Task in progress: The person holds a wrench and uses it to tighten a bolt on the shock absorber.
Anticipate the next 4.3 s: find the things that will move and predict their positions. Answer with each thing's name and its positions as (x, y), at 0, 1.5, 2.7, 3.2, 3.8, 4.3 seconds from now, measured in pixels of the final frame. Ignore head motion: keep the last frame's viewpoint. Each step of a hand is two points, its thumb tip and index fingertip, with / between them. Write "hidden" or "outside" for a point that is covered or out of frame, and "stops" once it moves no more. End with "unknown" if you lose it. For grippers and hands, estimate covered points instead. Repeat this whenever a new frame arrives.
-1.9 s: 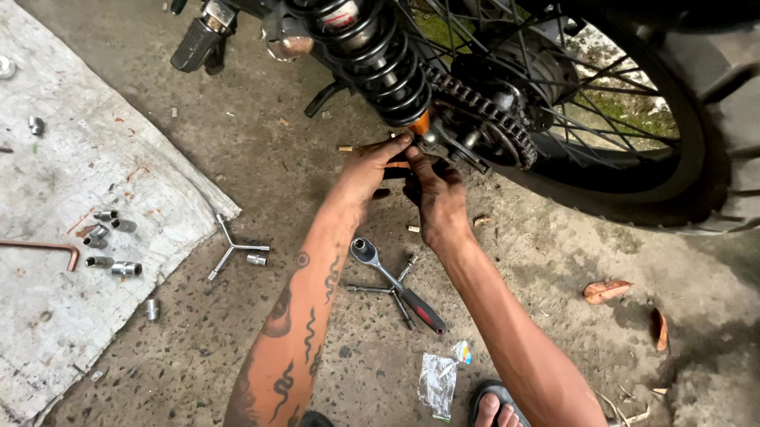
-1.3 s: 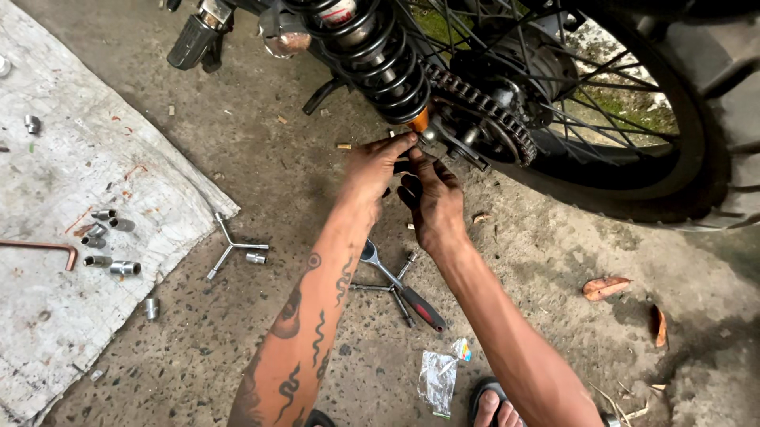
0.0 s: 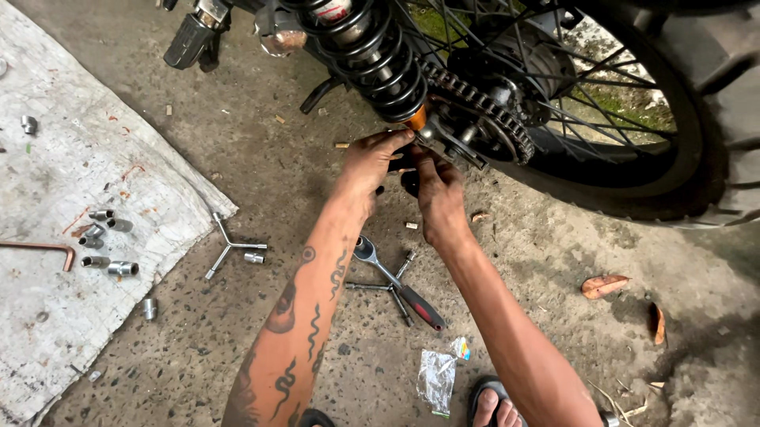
left hand: (419, 132)/(412, 135) (416, 144)/(402, 139) (408, 146)/(403, 141) (414, 145)/(411, 138) (404, 151)/(403, 142) (404, 150)/(409, 136)

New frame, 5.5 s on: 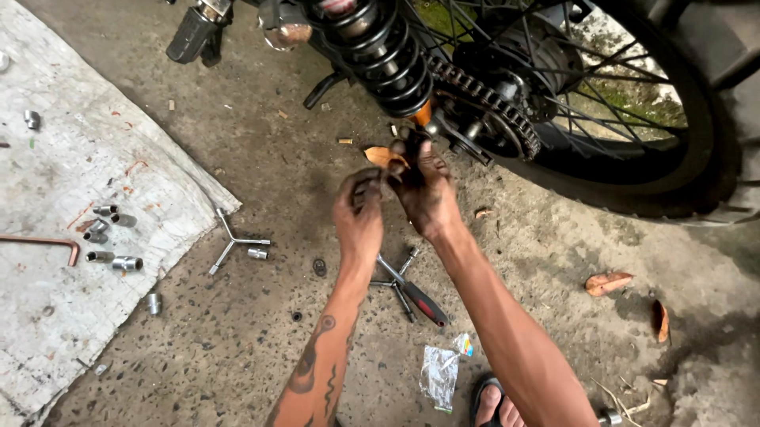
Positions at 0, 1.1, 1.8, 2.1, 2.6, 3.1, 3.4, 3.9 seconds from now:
dark metal washer: (319, 270) (319, 270) (319, 270) (319, 270) (319, 270) (319, 270) (314, 270) (355, 325)
left hand: (375, 185)/(381, 175) (356, 291)/(366, 291) (354, 292)/(366, 290) (355, 294)/(366, 292) (347, 291)/(360, 289) (295, 291)/(292, 285) (311, 280)/(310, 266) (352, 329)/(354, 324)
right hand: (425, 136)/(403, 139) (425, 146)/(411, 146) (425, 152)/(411, 145) (418, 145)/(405, 146) (405, 179)/(392, 180) (408, 285)/(407, 276) (402, 287)/(399, 281) (359, 327)/(361, 319)

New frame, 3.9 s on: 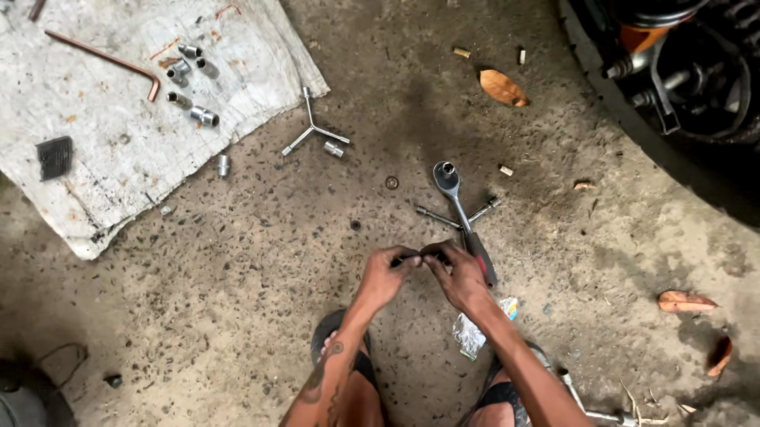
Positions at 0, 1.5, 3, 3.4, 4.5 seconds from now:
small dark nut: (355, 224) (396, 205) hidden hidden hidden
dark metal washer: (422, 256) (450, 233) (467, 198) hidden hidden
left hand: (417, 258)/(419, 254) (421, 203)/(416, 196) (460, 196)/(458, 200) unknown
right hand: (425, 259)/(427, 252) (455, 238)/(454, 234) (477, 203)/(476, 205) unknown

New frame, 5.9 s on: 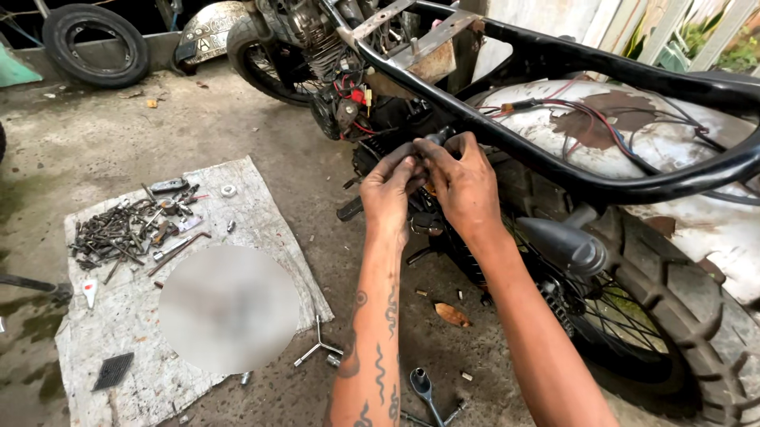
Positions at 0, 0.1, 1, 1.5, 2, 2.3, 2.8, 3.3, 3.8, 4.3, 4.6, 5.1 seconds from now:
left hand: (414, 158)/(410, 146) (416, 158)/(410, 145) (421, 159)/(415, 151) (417, 152)/(423, 166) (426, 154)/(418, 173) (428, 154)/(421, 167) (422, 143)/(427, 167) (426, 146)/(430, 169) (408, 141)/(415, 159) (422, 155)/(417, 165) (414, 147)/(425, 180) (425, 169)/(419, 163)
right hand: (434, 159)/(421, 141) (435, 159)/(422, 141) (439, 158)/(435, 130) (443, 157)/(438, 129) stops

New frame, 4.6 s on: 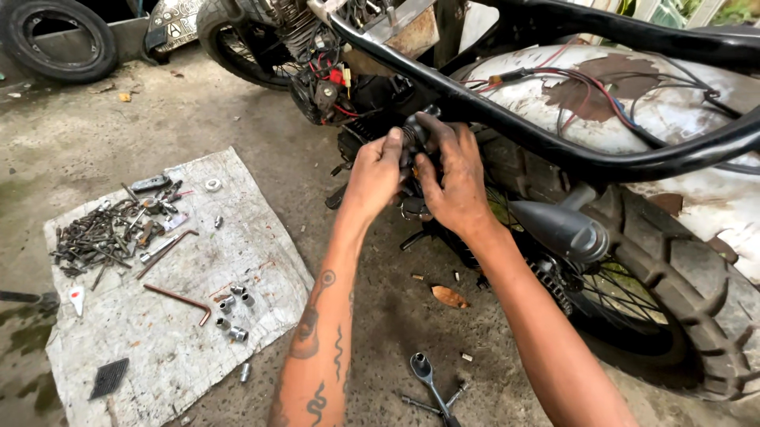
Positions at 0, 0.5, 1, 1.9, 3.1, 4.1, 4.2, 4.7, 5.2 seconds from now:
ratchet wrench with black and red handle: (439, 403) (439, 403) (439, 403) (442, 395) (424, 223) (401, 209) (391, 204) (365, 183) (382, 189)
left hand: (393, 128)/(407, 163) (406, 152)/(400, 145) (401, 135)/(391, 155) (380, 142)/(368, 165) (393, 145)/(396, 155) (405, 132)/(405, 153) (405, 127)/(402, 157) (397, 122)/(387, 164) (394, 130)/(401, 141)
right hand: (422, 153)/(420, 110) (420, 155)/(420, 110) (412, 160)/(420, 116) (442, 405)/(446, 406) (452, 262)/(474, 240) (417, 238)/(436, 223) (393, 219)/(420, 206) (380, 189)/(407, 194) (395, 193)/(415, 195)

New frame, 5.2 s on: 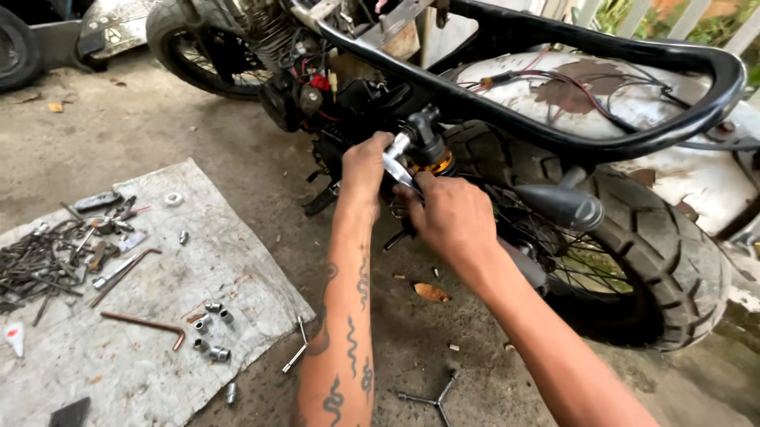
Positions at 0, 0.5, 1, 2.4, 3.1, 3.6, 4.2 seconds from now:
ratchet wrench with black and red handle: (413, 187) (432, 210) (397, 206) (409, 209) (418, 237) (449, 231) (462, 191)
left hand: (396, 135)/(400, 145) (408, 131)/(400, 139) (403, 129)/(398, 134) (407, 134)/(404, 128) (395, 155)/(391, 160) (398, 141)/(399, 142) (393, 140)/(400, 147)
right hand: (406, 194)/(423, 196) (443, 230)/(457, 231) (391, 233)/(408, 225) (403, 240)/(411, 233) (432, 286)/(447, 272) (475, 272)/(487, 251) (511, 227)/(528, 183)

